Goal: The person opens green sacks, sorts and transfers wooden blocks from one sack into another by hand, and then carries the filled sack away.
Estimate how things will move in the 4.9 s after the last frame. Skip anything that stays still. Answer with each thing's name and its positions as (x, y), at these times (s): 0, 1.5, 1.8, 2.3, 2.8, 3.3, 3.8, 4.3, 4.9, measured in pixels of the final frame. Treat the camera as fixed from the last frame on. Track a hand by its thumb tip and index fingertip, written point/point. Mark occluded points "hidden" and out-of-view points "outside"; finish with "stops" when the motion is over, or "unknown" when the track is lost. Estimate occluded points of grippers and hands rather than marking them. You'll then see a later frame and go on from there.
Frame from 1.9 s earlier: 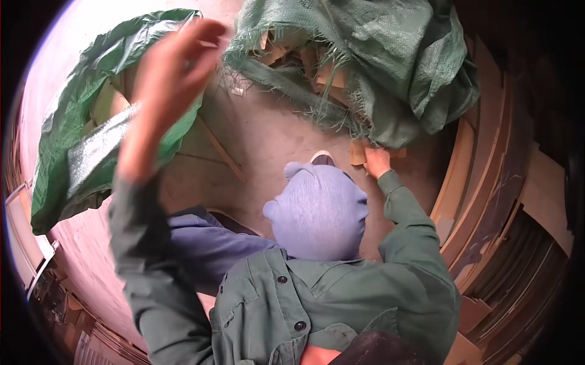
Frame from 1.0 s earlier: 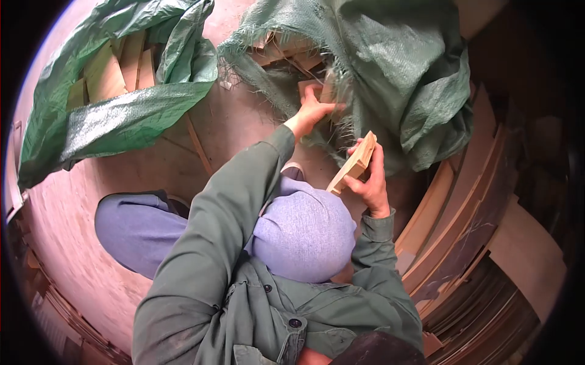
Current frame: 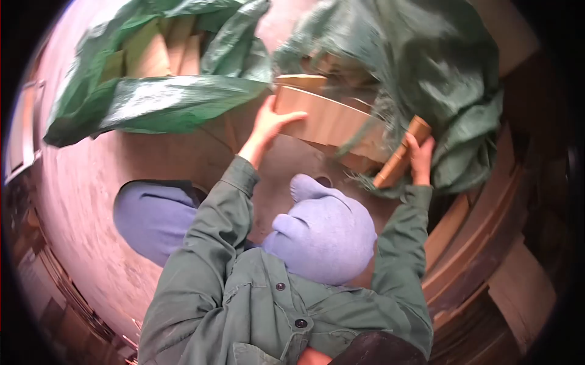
shiny green woven sack: (160, 73) (160, 73) (160, 73) (160, 73) (168, 54) (135, 79) (157, 69) stops
bunch of short wooden blocks: (402, 152) (363, 100) (281, 53) (160, 60) (161, 80) (158, 67) (167, 64) stops
bunch of wide wooden planks: (331, 121) hidden (100, 91) (115, 88) (135, 98) hidden hidden hidden hidden
right hand: (410, 135)/(421, 131) (354, 119)/(372, 88) (269, 78)/(273, 40) (147, 64)/(154, 76) (143, 79)/(152, 87) (132, 102)/(135, 102) (293, 87)/(291, 87) (358, 66)/(361, 70) (367, 54)/(363, 47)

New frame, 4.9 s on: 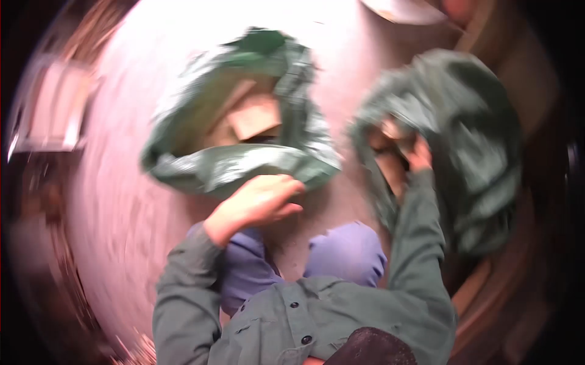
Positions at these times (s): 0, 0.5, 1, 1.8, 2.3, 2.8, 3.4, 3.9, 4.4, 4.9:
shiny green woven sack: (242, 119) (242, 119) (242, 119) (250, 131) (246, 123) (246, 123) (246, 123) (254, 131) (250, 127) (250, 127)
frayed green woven sack: (443, 151) (443, 151) (443, 151) (443, 151) (443, 151) (443, 151) (443, 151) (443, 151) (436, 181) (395, 216)
long wooden planks: (391, 169) (398, 166) (395, 166) (379, 195) (252, 130) stops
narrow wooden block: hidden hidden hidden hidden hidden hidden (385, 206) (329, 151) (336, 153) (326, 129)
left hand: (297, 211)/(300, 192) (294, 221)/(293, 200) (297, 222)/(296, 200) (252, 208)/(261, 199) (91, 261)/(86, 250) (116, 304)/(117, 303) (222, 116)/(195, 86) (193, 118)/(183, 104) (326, 150)/(330, 140) (344, 150)/(346, 147)
right hand: (417, 137)/(413, 129) (428, 134)/(425, 131) (424, 142)/(415, 139) (422, 226)/(414, 212) (313, 121)/(308, 127) (344, 144)/(351, 132) (393, 230)/(406, 210) (349, 172)/(359, 145) (457, 177)/(467, 175) (425, 163)/(435, 153)

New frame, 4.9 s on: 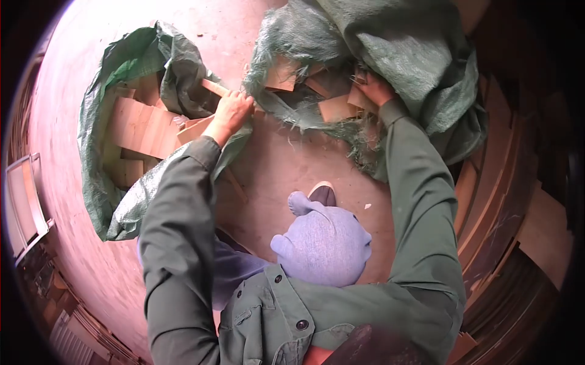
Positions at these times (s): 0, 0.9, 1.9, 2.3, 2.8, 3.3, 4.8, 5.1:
long wooden planks: (148, 128) (154, 132) (130, 119) stops
narrow wooden block: (224, 92) (220, 121) (220, 121) (220, 121) (220, 121) (220, 121) (220, 121) hidden
wide wooden board: (363, 98) (393, 115) (288, 94) (252, 42) (175, 128) stops
rectangular wooden boards: hidden hidden hidden (261, 99) (261, 99) (261, 99) (168, 106) (270, 148)
left hand: (247, 106)/(249, 101) (146, 129)/(136, 112) (112, 176)/(100, 161) (68, 316)/(74, 325) (78, 211)/(68, 193) (228, 117)/(230, 96) (152, 147)/(148, 126) (246, 161)/(255, 142)
right hand: (354, 82)/(362, 67) (403, 134)/(407, 109) (288, 90)/(281, 66) (292, 17)/outside (259, 131)/(264, 124) (312, 81)/(318, 79) (364, 136)/(371, 123) (365, 136)/(362, 130)

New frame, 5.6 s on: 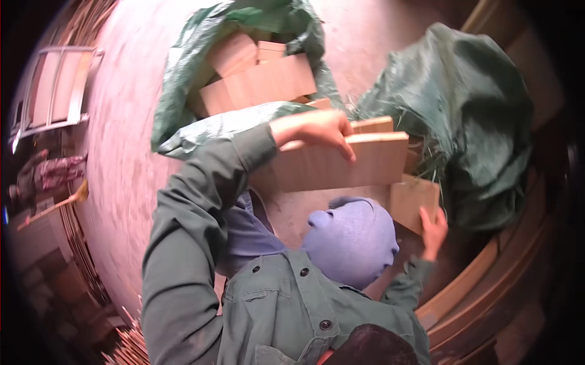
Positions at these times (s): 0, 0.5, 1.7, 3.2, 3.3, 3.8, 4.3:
rectangular wooden boards: (334, 160) (211, 82) (236, 66) stops
squarish wooden boards: (414, 203) (461, 194) (297, 91) stops
small square wooden block: hidden (337, 159) (367, 156) (348, 142) (353, 151) (336, 143) (364, 130)
bunch of small wooden pieces: hidden hidden (410, 169) (382, 175) (377, 182) (382, 184) (382, 123)
left hand: (350, 159)/(340, 147) (177, 86)/(172, 91) (356, 171)/(364, 139) (340, 141)/(340, 134) (344, 148)/(346, 140) (326, 140)/(331, 133) (370, 148)/(377, 124)
right hand: (423, 212)/(428, 208) (487, 227)/(497, 202) (416, 190)/(422, 162) (390, 177)/(396, 151) (386, 190)/(389, 171) (389, 200)/(392, 179) (391, 141)/(392, 119)

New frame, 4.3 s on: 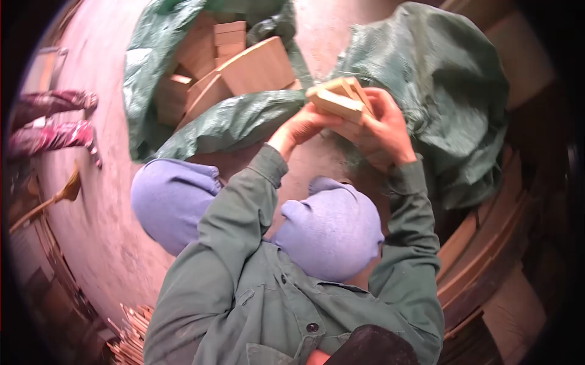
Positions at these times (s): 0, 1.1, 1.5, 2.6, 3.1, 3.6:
shiny green woven sack: (215, 82) (215, 82) (208, 77) hidden hidden (195, 82)
left hand: (339, 123)/(346, 98) (164, 19)/outside (136, 95)/(136, 92) unknown
right hand: (362, 115)/(363, 93) (325, 55)/(326, 49) (290, 48)/(294, 56) unknown

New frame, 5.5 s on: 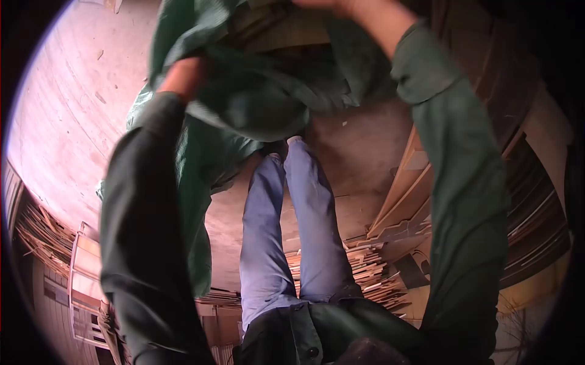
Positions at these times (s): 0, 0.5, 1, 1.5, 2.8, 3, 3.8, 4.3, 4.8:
large stack of wooden boards: (279, 27) (279, 27) (270, 26) (272, 19) (312, 75) (311, 94) (316, 204) (341, 256) (315, 266)

